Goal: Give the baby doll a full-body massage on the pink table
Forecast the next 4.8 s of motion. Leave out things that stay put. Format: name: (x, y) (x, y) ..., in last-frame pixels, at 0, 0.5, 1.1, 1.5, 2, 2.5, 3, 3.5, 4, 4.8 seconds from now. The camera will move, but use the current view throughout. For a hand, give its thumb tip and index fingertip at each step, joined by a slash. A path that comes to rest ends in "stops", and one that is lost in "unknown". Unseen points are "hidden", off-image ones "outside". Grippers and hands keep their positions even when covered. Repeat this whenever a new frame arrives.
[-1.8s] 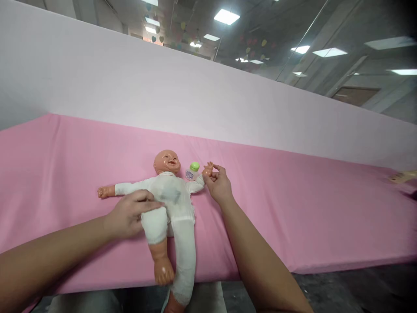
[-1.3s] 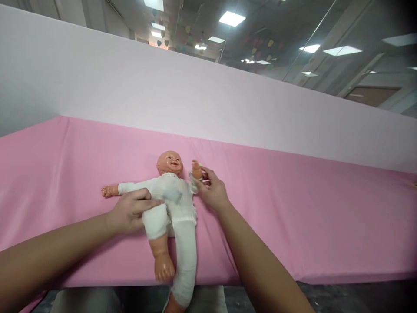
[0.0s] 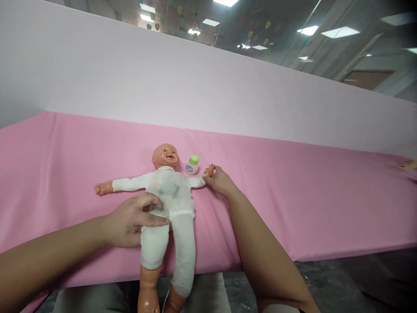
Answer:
left hand: (156, 234)/(171, 225) (149, 195)/(156, 193) (156, 235)/(170, 227) (150, 197)/(159, 194) (154, 222)/(167, 214) (152, 207)/(164, 200) (153, 202)/(160, 199) (155, 225)/(168, 217) (149, 196)/(156, 196) (152, 249)/(166, 240)
right hand: (204, 176)/(211, 165) (183, 180)/(179, 169) (203, 176)/(211, 163) (195, 173)/(198, 157) (200, 172)/(209, 155) (202, 172)/(209, 157) (188, 177)/(186, 165) (202, 177)/(207, 166) (183, 183)/(174, 174) (195, 178)/(194, 169)

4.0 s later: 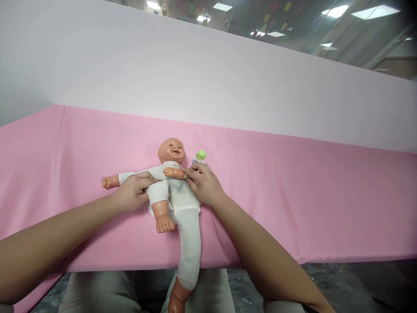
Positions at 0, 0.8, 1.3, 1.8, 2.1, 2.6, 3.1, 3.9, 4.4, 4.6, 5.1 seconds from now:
baby doll in white outfit: (175, 189) (174, 188) (166, 184) (166, 182) stops
left hand: (154, 190)/(162, 190) (158, 242)/(171, 233) (157, 172)/(148, 180) (154, 173)/(145, 165) (142, 160)/(134, 152) (153, 174)/(146, 148) (162, 180)/(165, 157) (158, 176)/(160, 156) (146, 160)/(144, 150) (130, 155)/(130, 157) (154, 168)/(158, 157)
right hand: (190, 178)/(180, 168) (202, 174)/(201, 164) (184, 183)/(175, 171) (172, 240)/(153, 234) (182, 222)/(177, 205) (184, 197)/(182, 181) (184, 199)/(179, 184) (181, 218)/(180, 202) (179, 223)/(175, 212) (176, 259)/(171, 247) (185, 205)/(181, 192)

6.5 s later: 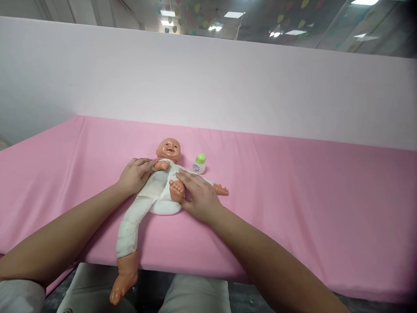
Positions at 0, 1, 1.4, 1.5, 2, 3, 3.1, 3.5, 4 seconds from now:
left hand: (151, 169)/(157, 160) (152, 170)/(159, 164) (136, 161)/(130, 152) (133, 160)/(127, 155) (154, 174)/(154, 155) (144, 162)/(143, 152) (150, 168)/(153, 157) (146, 165)/(148, 154) (128, 161)/(122, 153)
right hand: (177, 194)/(174, 176) (176, 197)/(168, 181) (158, 247)/(155, 231) (157, 262)/(156, 247) (172, 210)/(170, 193) (164, 245)/(155, 227) (169, 220)/(164, 202) (170, 217)/(161, 198) (156, 272)/(151, 249)

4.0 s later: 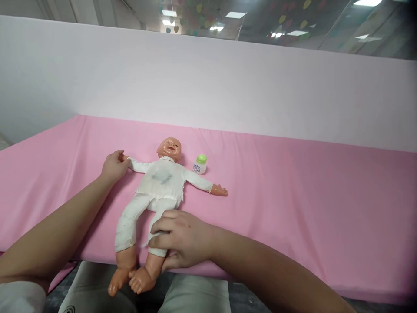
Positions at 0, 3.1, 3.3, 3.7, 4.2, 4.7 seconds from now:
baby doll in white outfit: (162, 183) (158, 178) (160, 179) (167, 173) (170, 174) (170, 177)
right hand: (157, 269)/(152, 247) (175, 193)/(176, 180) (178, 188)/(179, 182) (177, 188)/(182, 177) (175, 201)/(183, 173) (188, 194)/(184, 181)

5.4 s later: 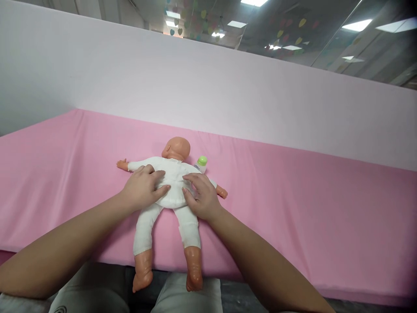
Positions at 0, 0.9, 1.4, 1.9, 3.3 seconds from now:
left hand: (168, 186)/(165, 175) (169, 198)/(166, 202) (171, 195)/(170, 193) (173, 191)/(175, 185) (171, 182)/(169, 169)
right hand: (185, 189)/(182, 178) (173, 204)/(171, 196) (174, 197)/(173, 189) (175, 191)/(174, 181) (178, 187)/(181, 170)

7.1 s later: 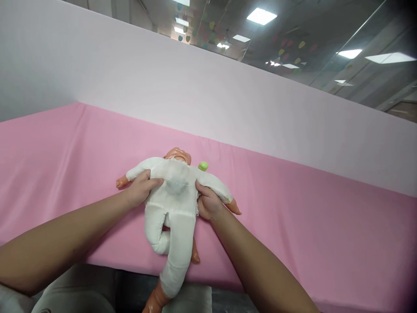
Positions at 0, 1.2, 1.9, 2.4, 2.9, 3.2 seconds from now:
baby doll in white outfit: (173, 190) (173, 173) (168, 189) stops
right hand: (195, 179)/(185, 177) (181, 206)/(174, 190) (189, 187)/(185, 181) (181, 147)/(183, 145) (174, 151)/(180, 146) (179, 150)/(181, 147)

